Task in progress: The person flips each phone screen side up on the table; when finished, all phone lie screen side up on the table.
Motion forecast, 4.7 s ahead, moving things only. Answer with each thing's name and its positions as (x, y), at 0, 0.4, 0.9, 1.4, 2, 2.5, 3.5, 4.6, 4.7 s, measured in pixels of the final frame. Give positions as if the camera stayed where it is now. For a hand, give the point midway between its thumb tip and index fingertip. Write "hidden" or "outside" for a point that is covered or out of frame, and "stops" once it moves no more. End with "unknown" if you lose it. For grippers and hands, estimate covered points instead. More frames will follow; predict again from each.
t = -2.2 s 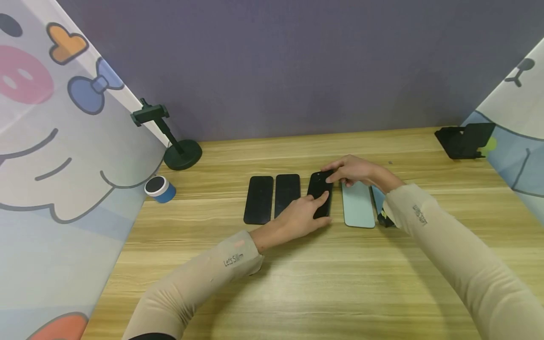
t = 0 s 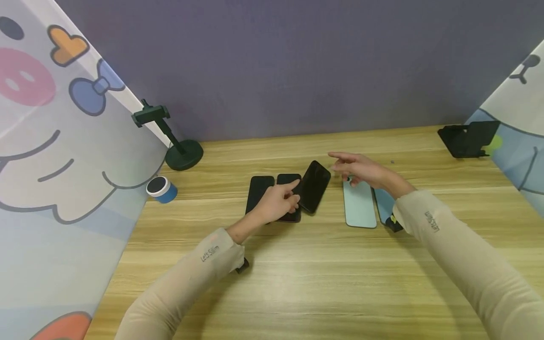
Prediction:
black smartphone: (313, 187) (312, 184) (316, 179) (318, 185) (321, 196) stops
left hand: (300, 189) (298, 187) (303, 184) (309, 192) (316, 205) (315, 205) (317, 208) stops
right hand: (332, 159) (332, 162) (331, 160) (328, 167) (329, 179) stops

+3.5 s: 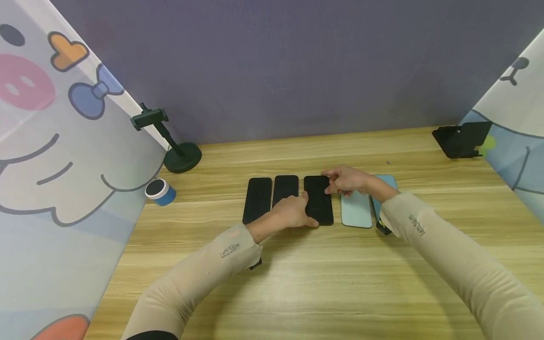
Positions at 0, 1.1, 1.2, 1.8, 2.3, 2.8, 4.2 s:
black smartphone: (318, 200) (317, 200) (317, 200) (315, 199) (315, 198) (313, 187) (313, 187)
left hand: (314, 209) (312, 211) (311, 211) (309, 210) (312, 206) (345, 212) (344, 214)
right hand: (324, 182) (323, 183) (323, 183) (322, 182) (325, 178) (359, 178) (357, 180)

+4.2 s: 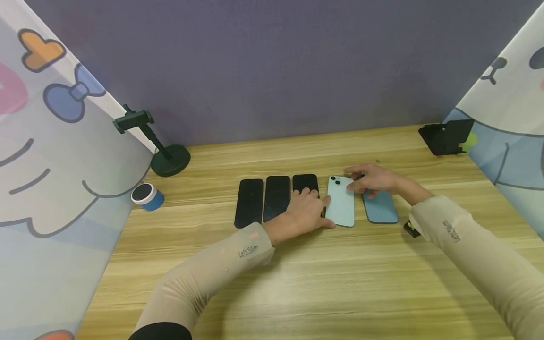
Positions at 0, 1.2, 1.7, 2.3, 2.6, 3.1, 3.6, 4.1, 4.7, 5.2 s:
mint green smartphone: (341, 201) (339, 201) (340, 201) (339, 200) (339, 200) (339, 198) (338, 197) (336, 194) stops
left hand: (336, 213) (334, 213) (333, 214) (333, 213) (341, 212) (353, 213) (351, 211) (347, 206) (341, 198) (325, 193)
right hand: (348, 179) (346, 180) (346, 180) (347, 180) (346, 179) (346, 180) (344, 175) (345, 169) (347, 164) (349, 166)

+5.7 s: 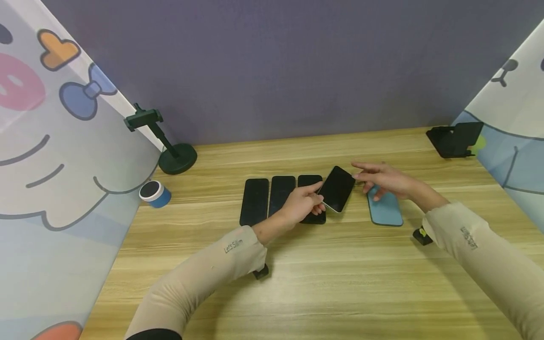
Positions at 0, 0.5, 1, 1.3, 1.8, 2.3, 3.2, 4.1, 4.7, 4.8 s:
mint green smartphone: (337, 189) (339, 187) (341, 193) (344, 196) (343, 197) (343, 198) (343, 199) (342, 198) (338, 183) (338, 183)
left hand: (325, 189) (330, 191) (335, 201) (338, 206) (336, 208) (338, 207) (338, 213) (336, 208) (367, 205) (372, 207)
right hand: (357, 168) (355, 170) (354, 177) (353, 179) (349, 179) (347, 180) (348, 181) (348, 179) (392, 177) (394, 179)

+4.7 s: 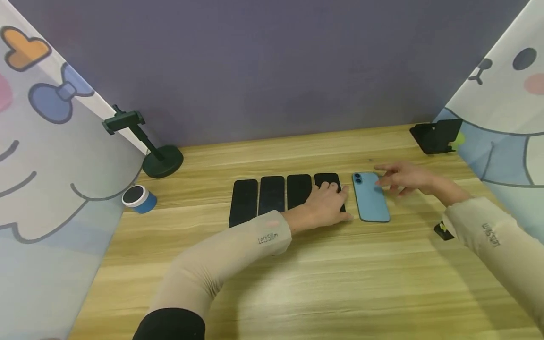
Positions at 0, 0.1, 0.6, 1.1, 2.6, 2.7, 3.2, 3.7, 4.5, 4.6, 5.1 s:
left hand: (356, 203) (360, 204) (369, 208) (363, 211) stops

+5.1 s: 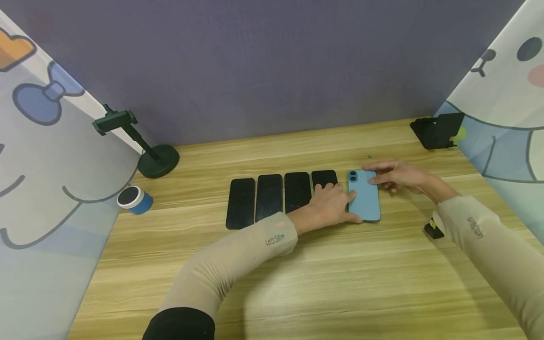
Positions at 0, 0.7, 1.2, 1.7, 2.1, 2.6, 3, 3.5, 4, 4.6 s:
blue smartphone: (364, 195) (363, 195) (363, 193) (362, 192) (362, 191) (360, 188) (360, 187) (361, 185) (360, 184) (356, 185)
left hand: (364, 208) (364, 208) (365, 205) (375, 203) (376, 203) (374, 203) (373, 202) (369, 197) (370, 196) (354, 188)
right hand: (370, 175) (371, 174) (369, 173) (368, 171) (368, 170) (368, 166) (369, 166) (368, 163) (365, 161) (368, 158)

